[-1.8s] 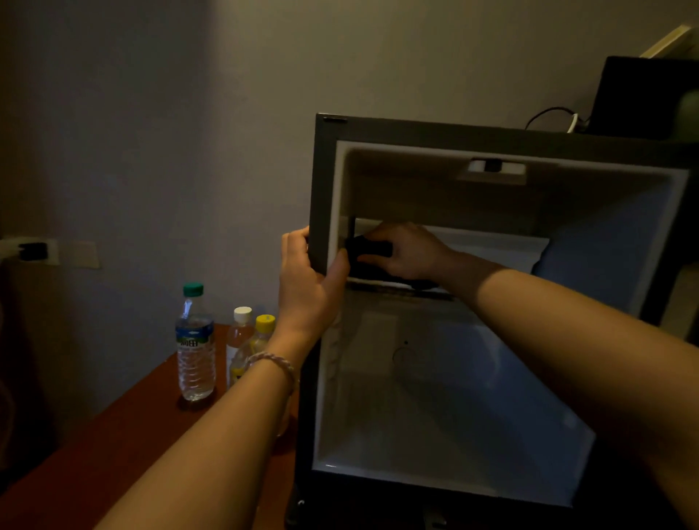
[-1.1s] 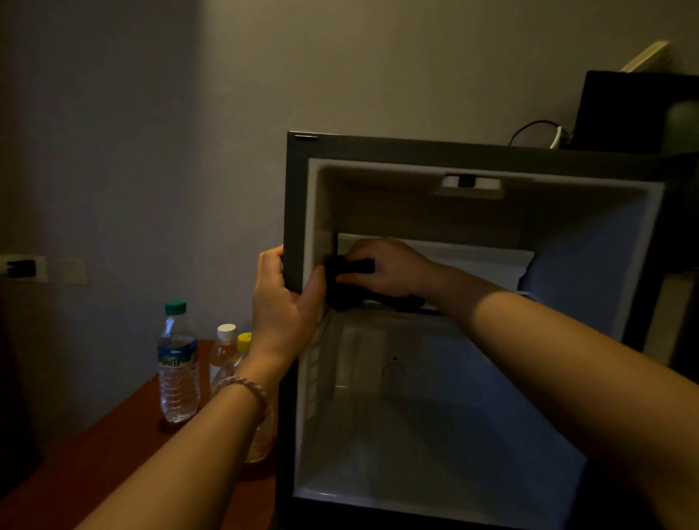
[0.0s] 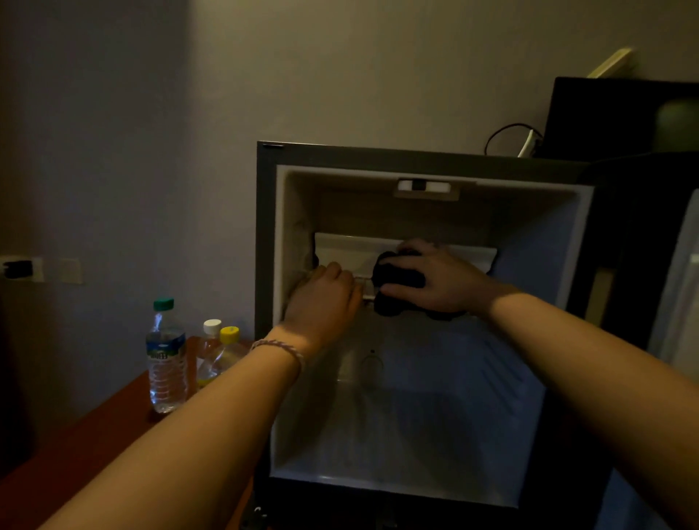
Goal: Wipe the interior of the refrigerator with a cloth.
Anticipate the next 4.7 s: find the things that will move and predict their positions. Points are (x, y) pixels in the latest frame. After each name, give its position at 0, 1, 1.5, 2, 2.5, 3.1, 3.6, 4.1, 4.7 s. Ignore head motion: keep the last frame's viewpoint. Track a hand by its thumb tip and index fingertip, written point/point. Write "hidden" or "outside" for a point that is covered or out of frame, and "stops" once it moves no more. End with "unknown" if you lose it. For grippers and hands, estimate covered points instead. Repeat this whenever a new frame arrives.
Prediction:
dark cleaning cloth: (402, 282) (403, 292) (406, 288) (401, 284) (398, 283) (446, 301) (438, 289) (459, 304) (463, 306)
left hand: (359, 283)/(354, 285) (358, 280)/(352, 278) (355, 281)/(351, 281) (356, 285)/(351, 286) (358, 279)/(353, 282) (358, 284)/(351, 287) (377, 282)/(364, 287) stops
right hand: (385, 287)/(380, 264) (388, 284)/(390, 286) (385, 277)/(385, 275) (384, 281)/(383, 279) (381, 279)/(382, 274) (424, 285)/(431, 288) (417, 279)/(420, 277) (433, 282)/(448, 295) (435, 282)/(442, 289)

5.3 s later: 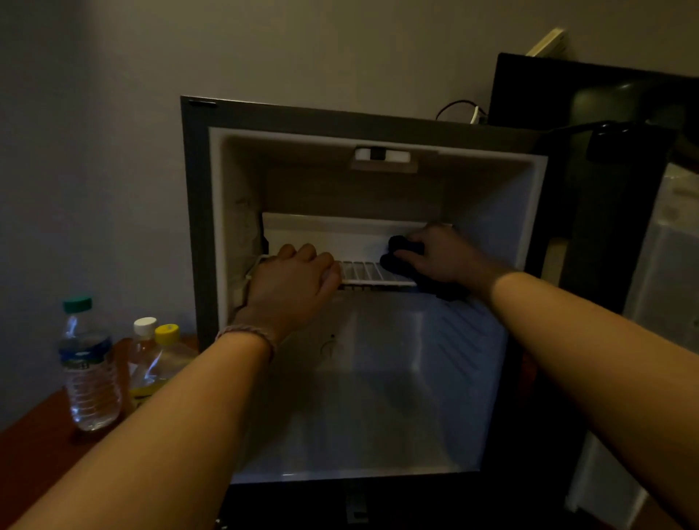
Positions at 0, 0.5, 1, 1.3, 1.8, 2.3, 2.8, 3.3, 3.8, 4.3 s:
dark cleaning cloth: (415, 268) (431, 288) (418, 273) (420, 278) (371, 282) (431, 279) (393, 315) (401, 310) (385, 293) (291, 287)
left hand: (334, 266)/(323, 268) (333, 268)/(323, 269) (334, 269)/(319, 275) (334, 267)/(318, 275) (328, 269)/(311, 276) (328, 265)/(317, 266) (290, 301)/(269, 257) (243, 301)/(199, 273) (241, 308)/(206, 286) (239, 306)/(203, 281)
right hand: (395, 252)/(416, 262) (409, 259)/(435, 253) (388, 262)/(397, 253) (385, 267)/(385, 260) (336, 262)/(339, 254) (410, 259)/(410, 249) (389, 283)/(396, 264) (443, 298)/(440, 298) (426, 283)/(426, 284) (323, 274)/(338, 270)

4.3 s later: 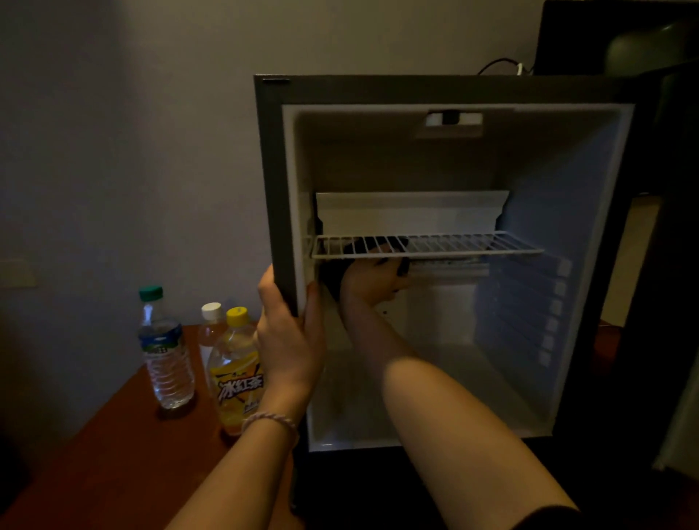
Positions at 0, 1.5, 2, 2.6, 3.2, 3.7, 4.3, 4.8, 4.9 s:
dark cleaning cloth: (347, 266) (339, 261) (416, 270) (403, 266) (332, 274) (427, 308) (419, 303) (334, 314) (335, 319)
right hand: (379, 250)/(392, 246) (354, 249)/(362, 248) (460, 259)/(460, 260) (434, 258)/(435, 261) (345, 249)/(350, 258) (456, 277)/(464, 277) (444, 266)/(450, 270) (339, 274)/(348, 268) (338, 279)/(344, 273)

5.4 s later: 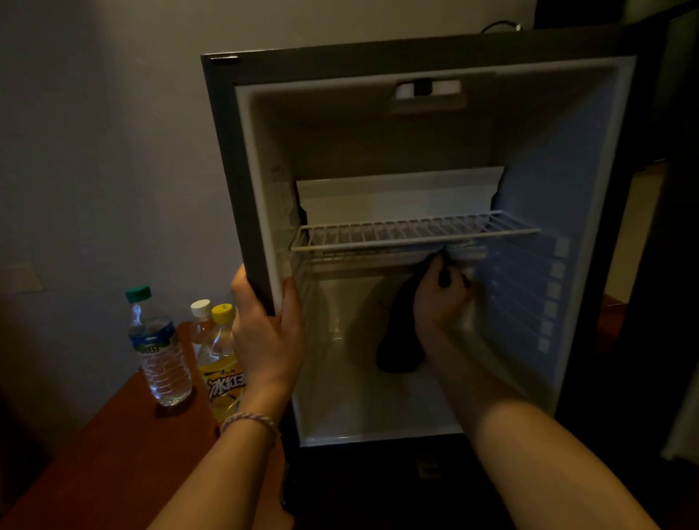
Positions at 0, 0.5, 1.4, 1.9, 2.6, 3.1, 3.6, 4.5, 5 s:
dark cleaning cloth: (406, 317) (423, 294) (325, 300) (431, 290) (375, 289) (350, 318) (421, 308) (328, 310) (425, 309)
right hand: (441, 262)/(434, 272) (475, 244)/(481, 256) (352, 254)/(359, 264) (464, 246)/(461, 258) (389, 254)/(398, 258) (374, 274)/(380, 273) (477, 268)/(473, 270) (365, 275)/(356, 276) (475, 268)/(475, 269)

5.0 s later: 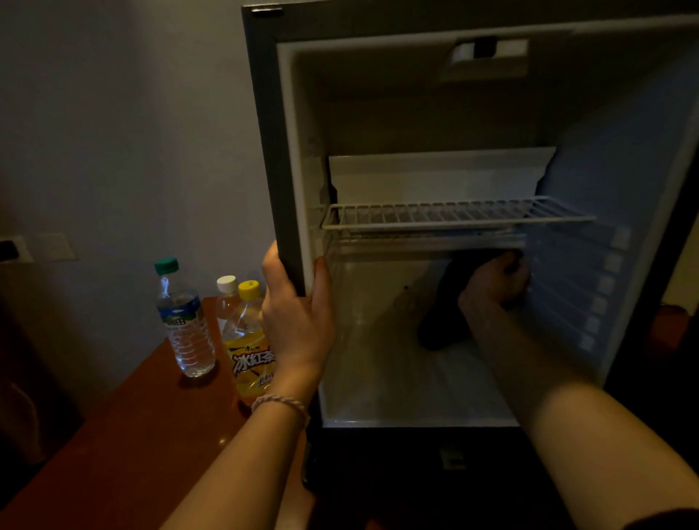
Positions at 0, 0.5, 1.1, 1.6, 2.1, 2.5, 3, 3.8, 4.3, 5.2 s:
dark cleaning cloth: (453, 297) (380, 294) (410, 301) (413, 285) (378, 289) (392, 312) (388, 289) (414, 294) (378, 296) (451, 291)
right hand: (512, 257)/(511, 258) (421, 254)/(422, 257) (476, 255)/(472, 262) (407, 264)/(417, 258) (350, 315)/(351, 287) (356, 331)/(356, 320) (363, 281)/(362, 267) (408, 276)/(415, 273) (359, 275)/(362, 275) (446, 261)/(454, 262)

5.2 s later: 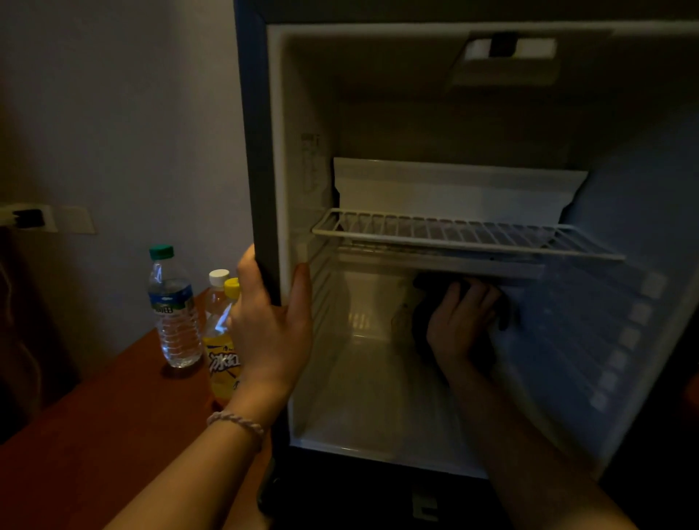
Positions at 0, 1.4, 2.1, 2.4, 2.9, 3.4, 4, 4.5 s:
dark cleaning cloth: (454, 317) (482, 341) (408, 334) (365, 330) (399, 342) (479, 353) (368, 335) (466, 335)
right hand: (453, 283)/(462, 286) (474, 318)/(489, 315) (397, 306)/(412, 313) (340, 306)/(352, 310) (386, 320)/(394, 305) (475, 322)/(489, 327) (341, 320)/(346, 305) (477, 295)/(488, 299)

